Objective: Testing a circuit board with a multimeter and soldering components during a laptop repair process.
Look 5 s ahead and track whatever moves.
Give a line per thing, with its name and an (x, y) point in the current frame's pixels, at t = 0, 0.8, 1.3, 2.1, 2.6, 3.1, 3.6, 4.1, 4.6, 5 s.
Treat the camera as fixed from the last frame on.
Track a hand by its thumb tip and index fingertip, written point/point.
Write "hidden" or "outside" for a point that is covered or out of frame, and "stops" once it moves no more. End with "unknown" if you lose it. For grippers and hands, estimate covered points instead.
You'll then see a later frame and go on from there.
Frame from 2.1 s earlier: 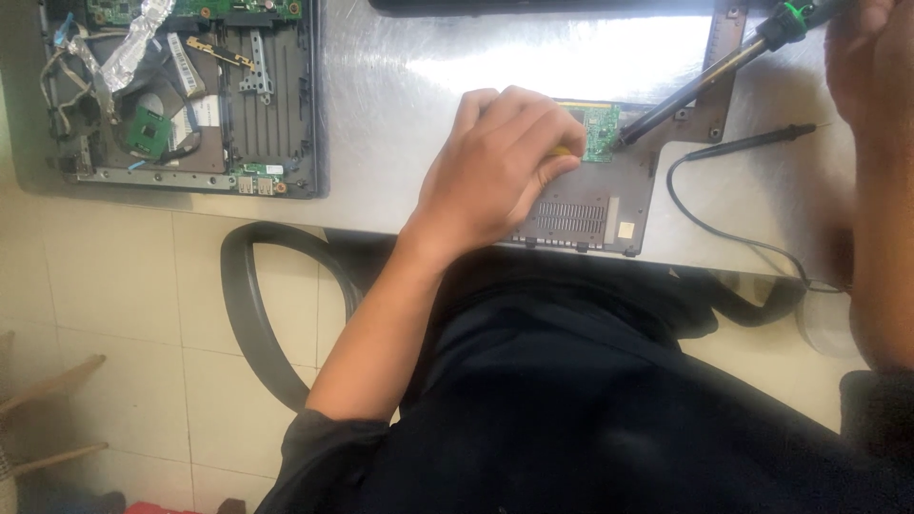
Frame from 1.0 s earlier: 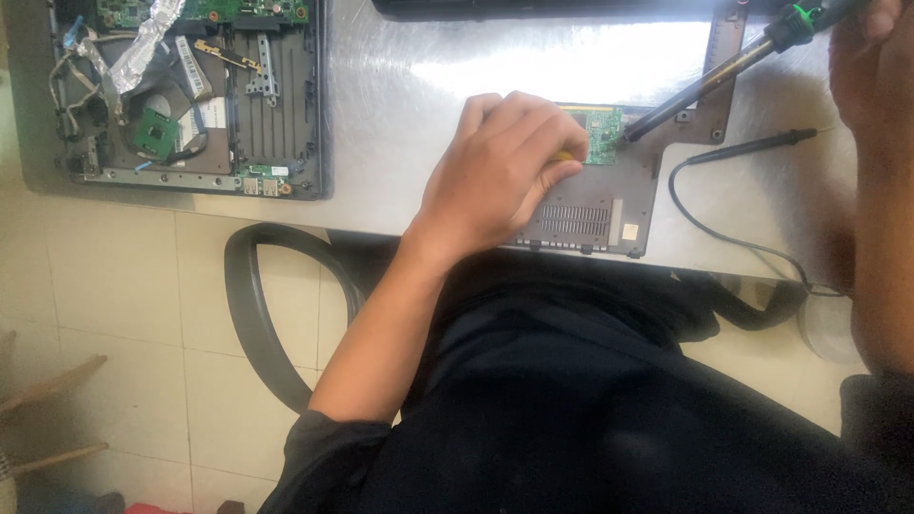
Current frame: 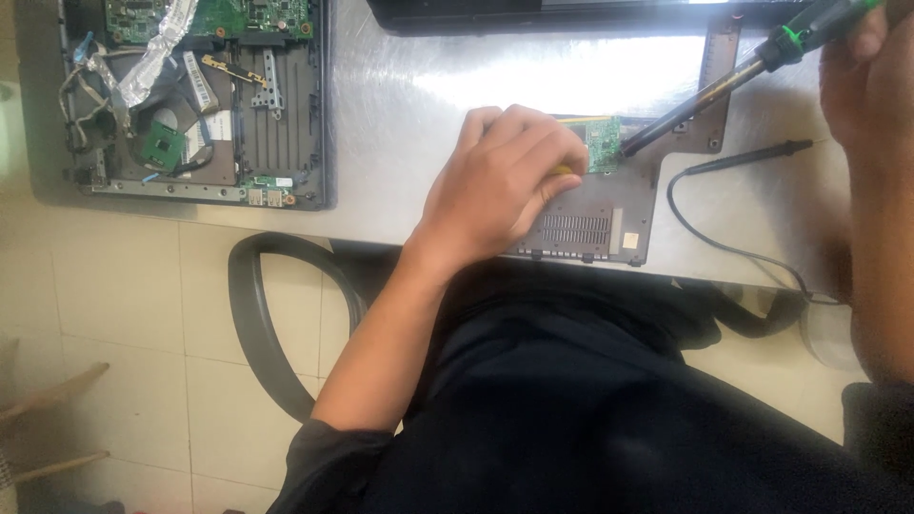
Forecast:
left hand: (577, 178)/(575, 176) (578, 178)/(573, 177) (576, 178)/(574, 177) (577, 174)/(570, 180) (582, 173)/(578, 179) (590, 169)/(581, 175) stops
right hand: outside/(876, 29) (879, 35)/(889, 55) (865, 28)/(884, 49) (873, 19)/(886, 52) (854, 48)/(875, 57) (835, 55)/(867, 63) (844, 62)/(874, 63) (835, 61)/(862, 61) (837, 61)/(866, 68) (851, 52)/(874, 65)

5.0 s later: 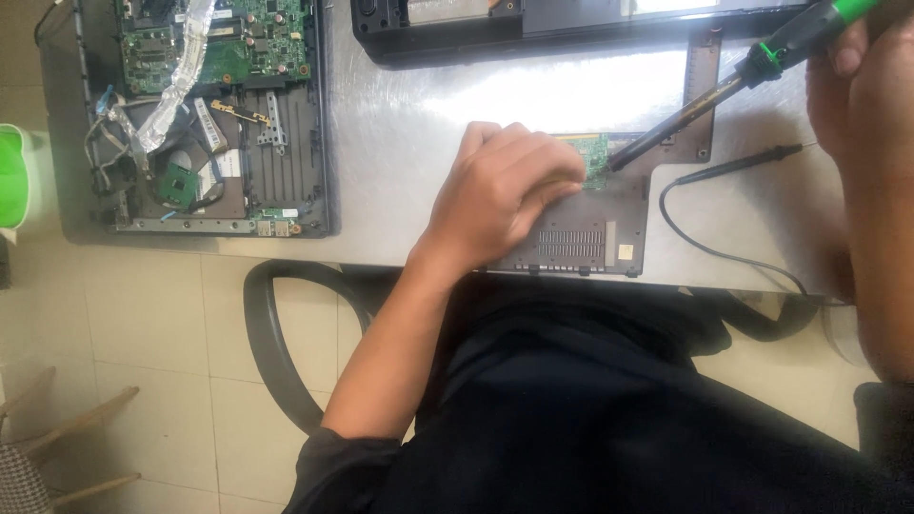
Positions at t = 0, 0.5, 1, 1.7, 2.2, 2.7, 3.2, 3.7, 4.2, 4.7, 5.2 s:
right hand: (844, 46)/(867, 57) (865, 16)/(867, 49) (853, 32)/(867, 62) (863, 9)/(872, 47) (840, 38)/(864, 63) outside/(871, 49) (861, 22)/(872, 49) (863, 23)/(880, 50) (855, 30)/(884, 47) (835, 36)/(856, 56) (850, 36)/(865, 53)

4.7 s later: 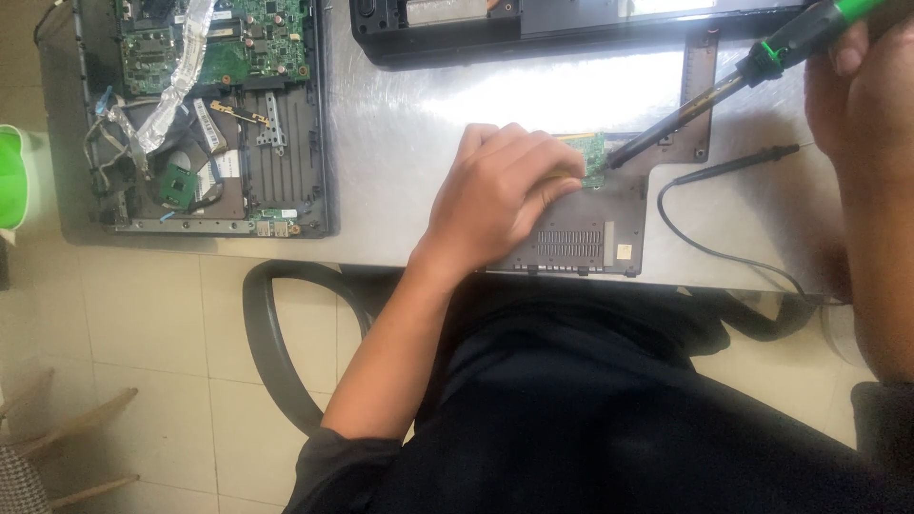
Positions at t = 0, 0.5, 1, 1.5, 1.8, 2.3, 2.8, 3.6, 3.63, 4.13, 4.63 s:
right hand: (832, 40)/(853, 60) (846, 40)/(862, 57) (852, 32)/(871, 49) (866, 22)/(876, 52) (865, 17)/(875, 52) (854, 27)/(864, 59) (848, 23)/(869, 54) (846, 31)/(858, 55) (837, 39)/(850, 55) (821, 49)/(838, 63) outside/(864, 52)

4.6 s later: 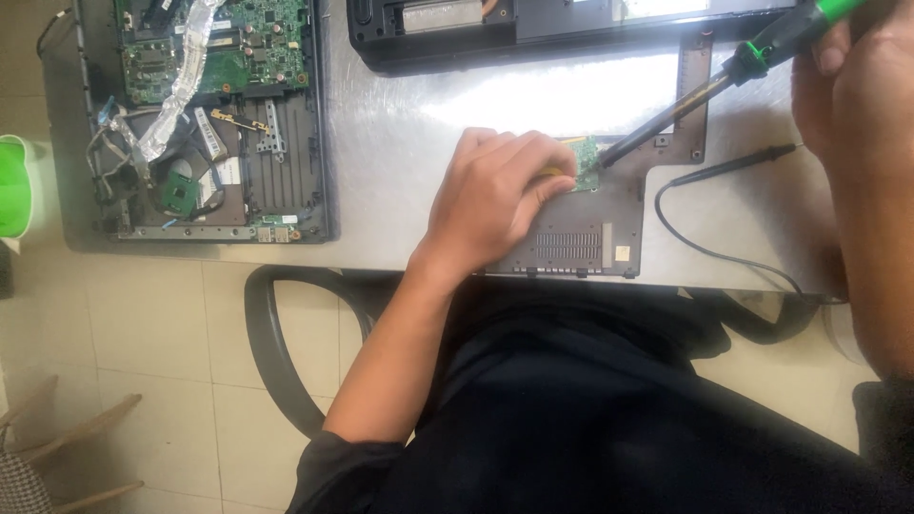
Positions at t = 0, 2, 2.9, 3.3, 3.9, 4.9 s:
green and black soldering iron: (728, 76) (780, 122) (728, 88) (724, 81) (751, 117) (739, 87)
yellow-handled screwdriver: (548, 171) (523, 173) (513, 181) (515, 178) (517, 174) (514, 184)
small green circuit board: (583, 161) (556, 166) (560, 187) (561, 183) (557, 173) (557, 184)
left hand: (573, 179)/(565, 183) (557, 167)/(540, 151) (555, 184)/(539, 178) (552, 180)/(539, 175) (544, 162)/(537, 163) (543, 176)/(535, 176)
right hand: outside/(858, 50) (859, 83)/(841, 77) outside/(826, 4) outside/(826, 33) (841, 82)/(827, 68) outside/(829, 28)

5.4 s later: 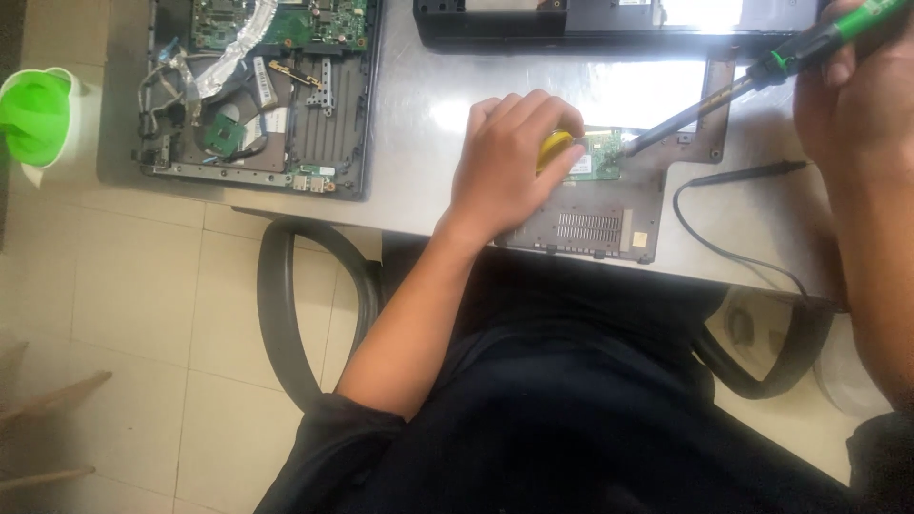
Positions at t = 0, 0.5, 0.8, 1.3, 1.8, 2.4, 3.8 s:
right hand: (866, 0)/(853, 62) outside/(852, 5) outside/(849, 12) outside/(846, 10) outside/(858, 7) outside/(853, 10) outside/(859, 8)

